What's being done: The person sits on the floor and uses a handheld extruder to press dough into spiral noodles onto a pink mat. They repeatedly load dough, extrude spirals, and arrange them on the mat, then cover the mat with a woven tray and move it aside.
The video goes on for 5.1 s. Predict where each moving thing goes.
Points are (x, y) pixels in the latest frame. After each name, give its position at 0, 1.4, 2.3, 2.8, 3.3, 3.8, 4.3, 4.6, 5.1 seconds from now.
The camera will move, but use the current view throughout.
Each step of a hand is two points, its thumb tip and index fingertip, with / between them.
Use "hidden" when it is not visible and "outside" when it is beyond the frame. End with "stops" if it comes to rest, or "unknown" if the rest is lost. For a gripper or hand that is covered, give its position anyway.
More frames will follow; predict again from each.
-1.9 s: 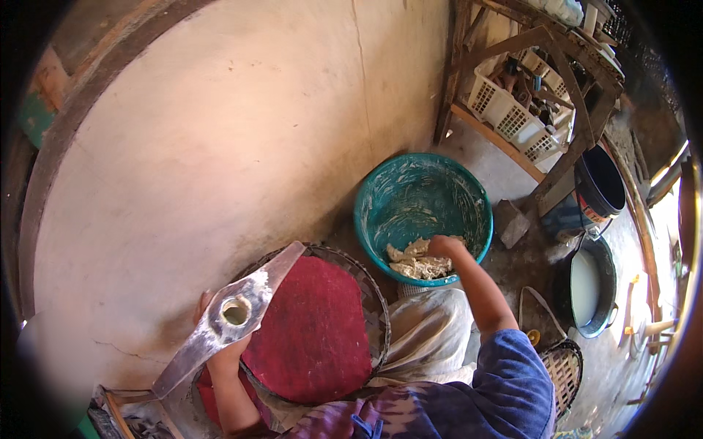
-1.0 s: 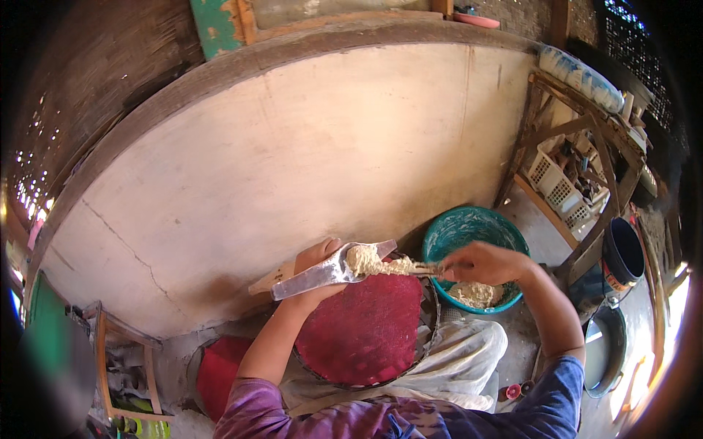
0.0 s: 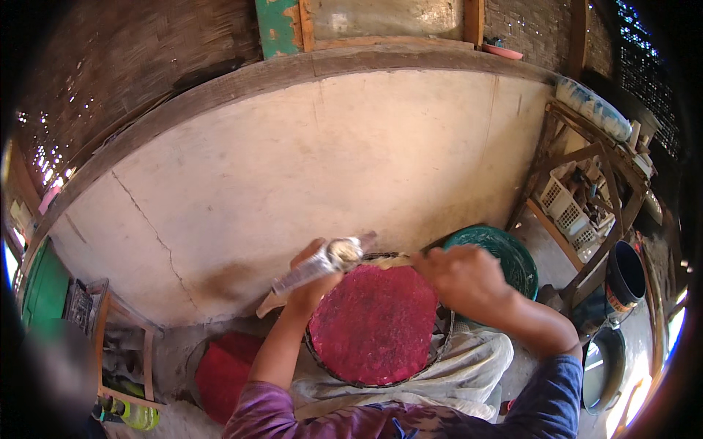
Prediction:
dark-handled extruder with brass barrel: (330, 259) (309, 211) (360, 349) (260, 332) (258, 344) (247, 353) stops
light wooden plunger: (271, 302) (349, 281) (369, 319) (235, 317) (240, 333) (230, 348) (233, 353) stops
wooden dough spatula: (393, 261) hidden (506, 321) stops
left hand: (352, 261)/(340, 251) (320, 224)/(318, 220) (391, 362)/(393, 338) (262, 329)/(262, 351) (261, 345)/(260, 365) (248, 355)/(248, 374) stops
right hand: (435, 277)/(422, 259) (474, 303)/(471, 304) (396, 356)/(402, 307) (309, 378)/(296, 358) (287, 375)/(279, 367) (279, 379)/(268, 374) (277, 378)/(271, 374) (276, 384)/(269, 374) (275, 385)/(266, 373)

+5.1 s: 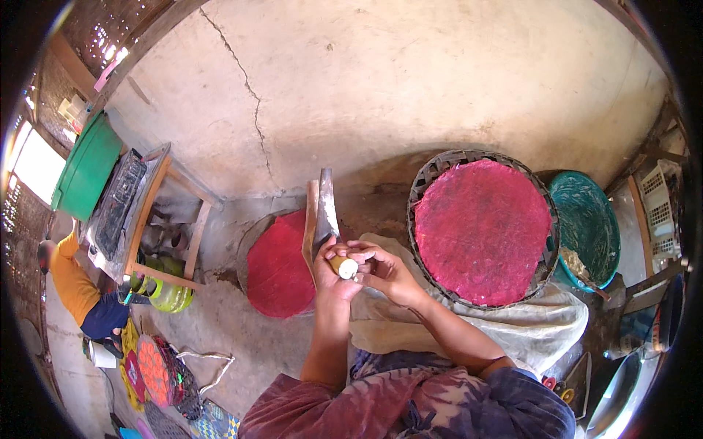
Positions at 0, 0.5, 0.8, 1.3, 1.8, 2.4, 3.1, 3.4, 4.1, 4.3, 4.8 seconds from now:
dark-handled extruder with brass barrel: (330, 234) (325, 236) (310, 234) (271, 248) (386, 297) (472, 245) (456, 232) (453, 224) (465, 239) (460, 231) (482, 240)
light wooden plunger: (310, 230) (303, 243) (290, 247) (250, 230) (422, 279) (518, 224) (467, 203) (462, 197) (469, 213) (458, 205) (500, 220)
left hand: (330, 236)/(326, 259) (322, 238)/(322, 260) (310, 240)/(312, 260) (286, 243)/(279, 238) (397, 335)/(413, 289) (443, 115)/(490, 131) (376, 142)/(392, 141) (372, 134)/(392, 136) (386, 159)/(382, 162) (366, 151)/(366, 159) (409, 147)/(435, 156)
right hand: (356, 276)/(352, 257) (346, 278)/(348, 257) (334, 273)/(337, 253) (373, 341)/(364, 331) (476, 353)/(428, 342) (552, 252)/(482, 295) (505, 216)/(490, 246) (507, 219)/(490, 241) (499, 217)/(464, 236) (480, 223)/(456, 236) (536, 233)/(518, 267)

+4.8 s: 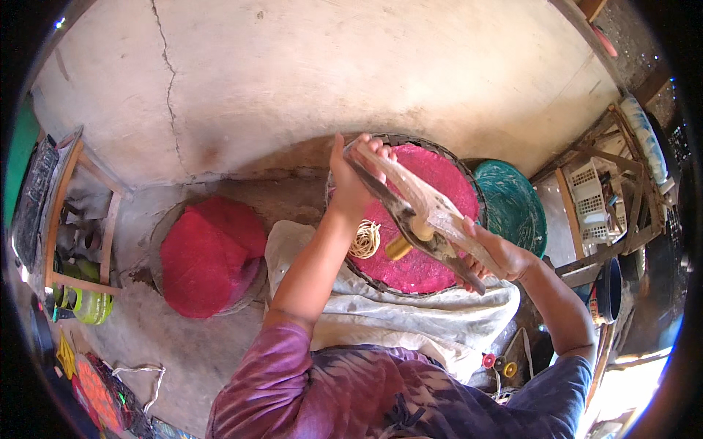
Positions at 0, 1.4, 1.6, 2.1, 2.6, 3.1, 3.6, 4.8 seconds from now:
dark-handled extruder with brass barrel: (411, 227) (415, 246) (424, 246) (445, 247) (454, 258) (456, 258) (464, 234) (473, 240)
light wooden plunger: (431, 206) (421, 223) (432, 226) (462, 228) (469, 242) (460, 234) (478, 218) (477, 218)
left hand: (331, 128)/(360, 138) (329, 145)/(333, 160) (331, 120)/(345, 143) (387, 142)/(404, 159) (398, 158)/(409, 175) (385, 156)/(386, 172) (408, 132)/(423, 152) (415, 145)/(413, 157)
right hand: (470, 220)/(450, 254) (438, 248)/(410, 262) (474, 234)/(443, 262) (499, 243)/(478, 277) (502, 258)/(486, 293) (478, 251)/(444, 261) (509, 229)/(487, 260) (513, 221)/(473, 230)

